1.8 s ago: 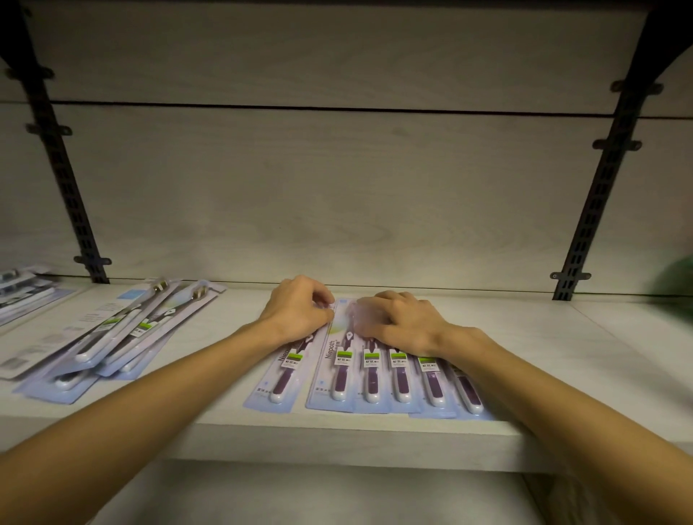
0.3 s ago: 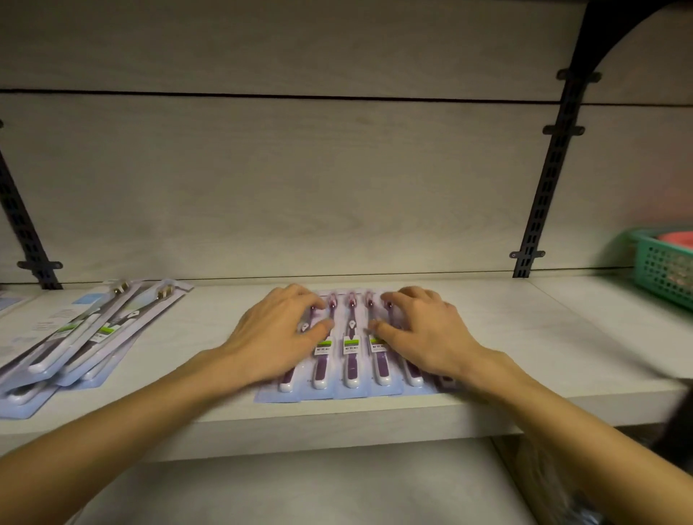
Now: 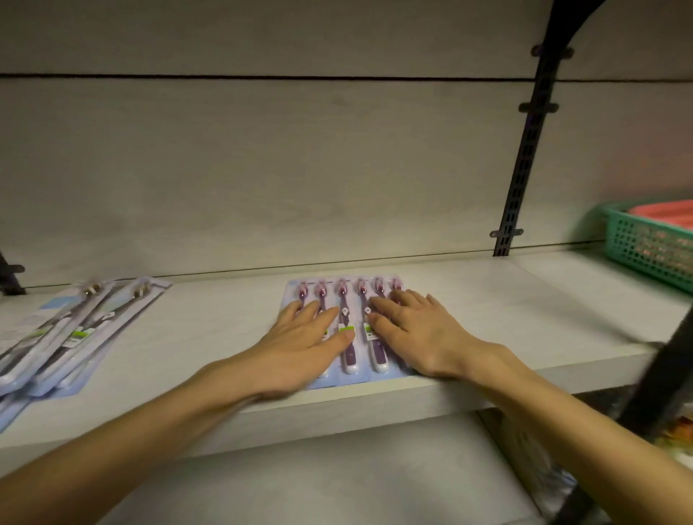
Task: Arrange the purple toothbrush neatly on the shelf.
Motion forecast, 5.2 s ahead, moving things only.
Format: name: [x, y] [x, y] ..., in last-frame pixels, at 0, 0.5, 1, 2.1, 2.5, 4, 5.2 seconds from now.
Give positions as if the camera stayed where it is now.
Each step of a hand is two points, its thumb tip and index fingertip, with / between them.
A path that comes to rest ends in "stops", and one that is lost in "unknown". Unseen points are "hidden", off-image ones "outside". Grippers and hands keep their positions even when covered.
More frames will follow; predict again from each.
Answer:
set of purple toothbrush packs: [357, 330] [438, 322] [512, 314] [499, 320] stops
purple toothbrush pack: [297, 330] [376, 321] [451, 314] hidden hidden hidden hidden
set of brown toothbrush packs: [60, 338] [60, 338] [60, 338] [16, 357] [28, 361] [244, 344] [267, 344]
brown toothbrush pack: [27, 323] hidden hidden outside outside [153, 337] [173, 328]
left hand: [352, 328]/[340, 304] [450, 334]/[422, 295] [517, 326]/[489, 293] [17, 338]/[38, 338] [59, 334]/[61, 323] [275, 334]/[276, 306] [292, 334]/[287, 312]
right hand: [373, 315]/[372, 301] [444, 307]/[430, 290] [507, 300]/[489, 282] [42, 343]/[61, 317] [48, 347]/[89, 322] [331, 311]/[340, 315] [311, 336]/[328, 325]

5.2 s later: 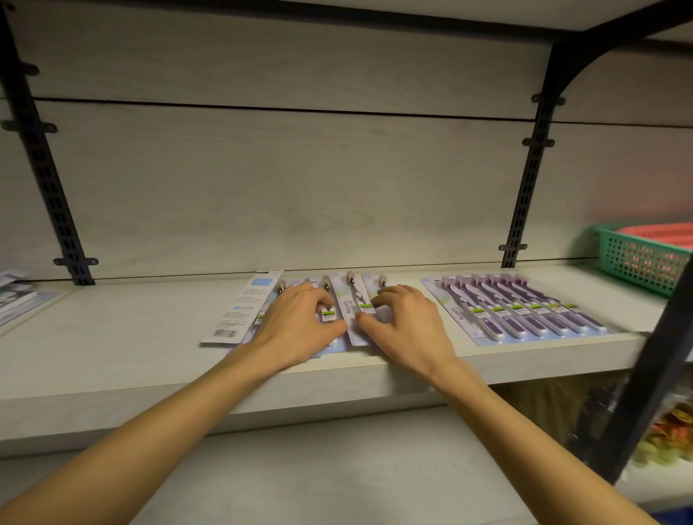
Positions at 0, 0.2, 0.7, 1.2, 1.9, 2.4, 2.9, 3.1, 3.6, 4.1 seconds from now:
set of brown toothbrush packs: [336, 314] [339, 310] [356, 310] [357, 309] [347, 315] [332, 316] [331, 317] [333, 317] [329, 318] [345, 318]
brown toothbrush pack: [245, 308] [245, 308] [245, 308] [245, 308] [245, 314] [266, 317] [274, 315] [253, 321] [280, 320] [299, 316]
left hand: [343, 316]/[335, 300] [341, 312]/[335, 296] [364, 308]/[361, 301] [351, 306]/[360, 296] [269, 308]/[269, 293] [255, 301]/[267, 295] [309, 303]/[297, 313] [269, 308]/[274, 304] [308, 308]/[295, 311] [352, 324]/[328, 333]
right hand: [360, 316]/[370, 311] [372, 313]/[384, 315] [376, 315]/[380, 306] [367, 314]/[358, 301] [321, 320]/[336, 305] [325, 321]/[338, 304] [332, 313]/[336, 310] [333, 313]/[336, 310] [337, 311]/[336, 318] [353, 319]/[348, 313]

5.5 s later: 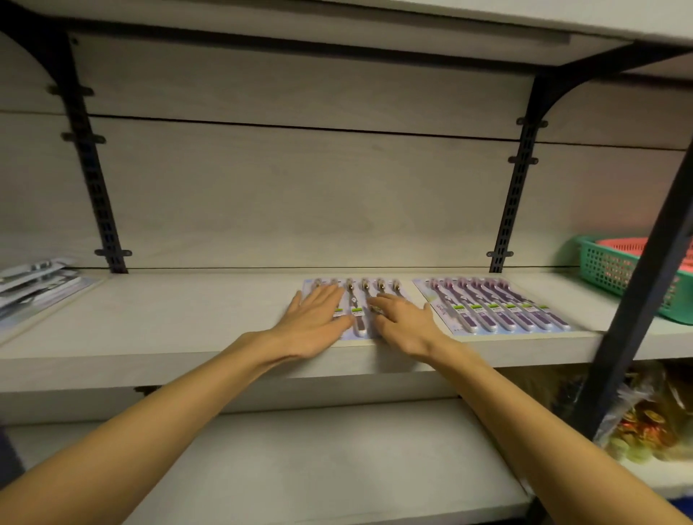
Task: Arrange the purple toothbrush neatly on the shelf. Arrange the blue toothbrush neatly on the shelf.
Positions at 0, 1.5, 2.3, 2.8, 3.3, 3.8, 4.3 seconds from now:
set of brown toothbrush packs: [360, 308] hidden hidden [97, 281] hidden hidden hidden
pile of green toothbrush packs: [38, 288] outside outside outside outside stops
left hand: [350, 314]/[342, 282] outside outside outside outside outside outside
right hand: [379, 314]/[371, 303] outside outside [21, 293]/[41, 286] outside outside outside

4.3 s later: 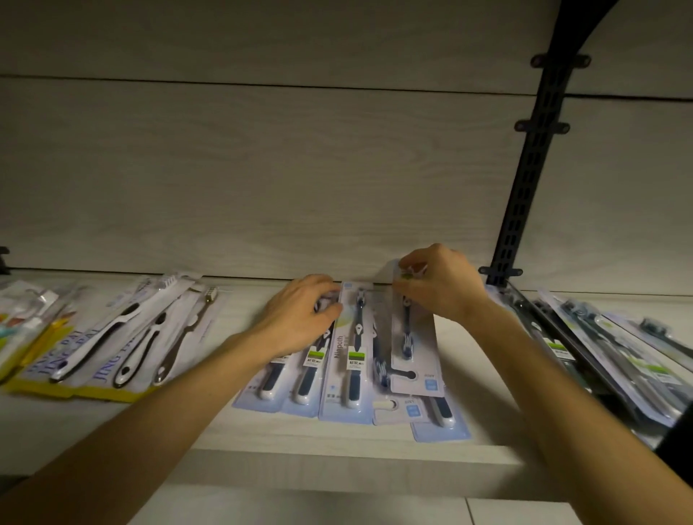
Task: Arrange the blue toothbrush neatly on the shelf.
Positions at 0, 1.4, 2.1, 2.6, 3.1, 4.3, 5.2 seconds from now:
blue toothbrush pack: [412, 330] [395, 351] [361, 345] [352, 329] [342, 340] [338, 381] [325, 377]
blue toothbrush pack: [388, 377] [388, 377] [388, 377] [388, 377] [388, 377] [379, 349] [400, 298]
left hand: [339, 301]/[341, 286] [354, 305]/[351, 290] [336, 307]/[332, 297] [327, 279]/[322, 269] [332, 284]/[326, 275] [360, 319]/[344, 304] [342, 303]/[335, 295]
right hand: [392, 280]/[398, 266] [365, 306]/[368, 283] [387, 331]/[389, 324] [414, 310]/[404, 307] [381, 280]/[366, 274] [377, 375]/[392, 369] [448, 267]/[455, 272]

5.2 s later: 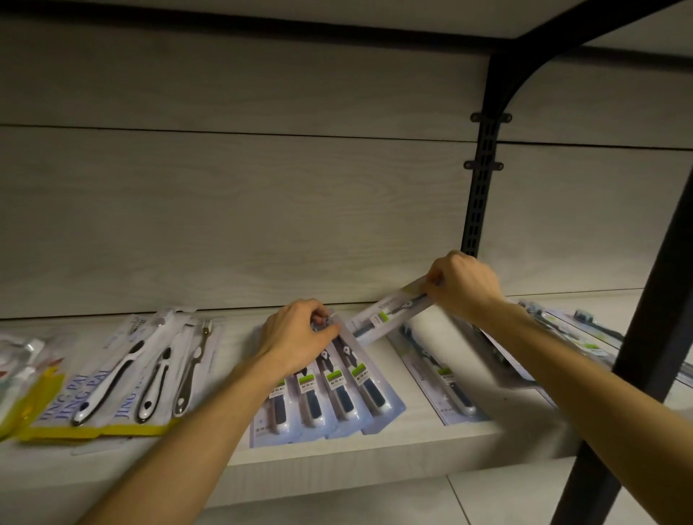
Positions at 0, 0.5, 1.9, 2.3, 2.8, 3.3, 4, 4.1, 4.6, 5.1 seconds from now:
set of blue toothbrush packs: [321, 381] [321, 385] [350, 381] [344, 377] [354, 373] [364, 372] [347, 376] stops
blue toothbrush pack: [361, 375] [362, 376] [369, 380] [344, 378] [356, 376] hidden hidden hidden hidden hidden
blue toothbrush pack: [388, 313] [398, 363] [399, 375] [375, 375] [385, 376] hidden hidden hidden hidden hidden
blue toothbrush pack: [442, 373] [442, 373] [442, 373] [418, 374] [438, 380] hidden hidden hidden hidden hidden
pile of green toothbrush packs: [552, 341] [552, 341] [552, 341] [552, 341] [552, 341] [552, 341] [552, 341] [552, 341] [566, 345] [565, 342]
green toothbrush pack: [606, 330] [606, 330] [606, 330] [606, 330] [606, 330] [606, 330] [606, 330] [606, 330] [638, 342] [609, 342]
left hand: [339, 322]/[331, 315] [341, 324]/[335, 312] [383, 320]/[369, 311] [347, 370]/[337, 338] [369, 368]/[352, 338] [386, 362]/[357, 321] outside outside [666, 373]/[617, 349] [622, 327]/[597, 333]
right hand: [425, 281]/[431, 286] [370, 314]/[352, 305] [389, 317]/[379, 306] [366, 354]/[360, 344] [373, 359]/[368, 348] [392, 352]/[390, 330] outside outside [691, 361]/[658, 357] [624, 335]/[601, 337]

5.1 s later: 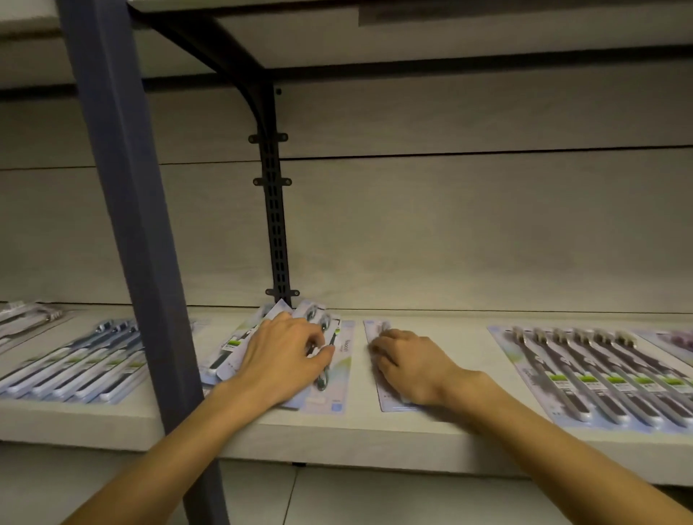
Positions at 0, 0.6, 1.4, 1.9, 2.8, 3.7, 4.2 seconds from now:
pile of green toothbrush packs: [276, 352] [257, 356] stops
green toothbrush pack: [392, 363] [420, 365] [482, 363] [482, 363] [459, 359] [429, 369] [428, 370]
green toothbrush pack: [330, 366] [330, 366] [400, 324] [406, 361] [398, 364] [396, 362] [403, 358]
green toothbrush pack: hidden [358, 364] [349, 369] [354, 371] [359, 369] [369, 366] [376, 370]
left hand: [334, 342]/[322, 347] [366, 339]/[362, 333] [355, 332]/[352, 322] [366, 342]/[366, 334] [353, 343]/[344, 330] [422, 365]/[386, 352] [421, 349]/[403, 365]
right hand: [377, 354]/[377, 355] [376, 374]/[391, 370] [456, 312]/[445, 312] [404, 320]/[393, 309] [459, 363]/[454, 366] [434, 369]/[424, 369] [433, 367]/[419, 349]

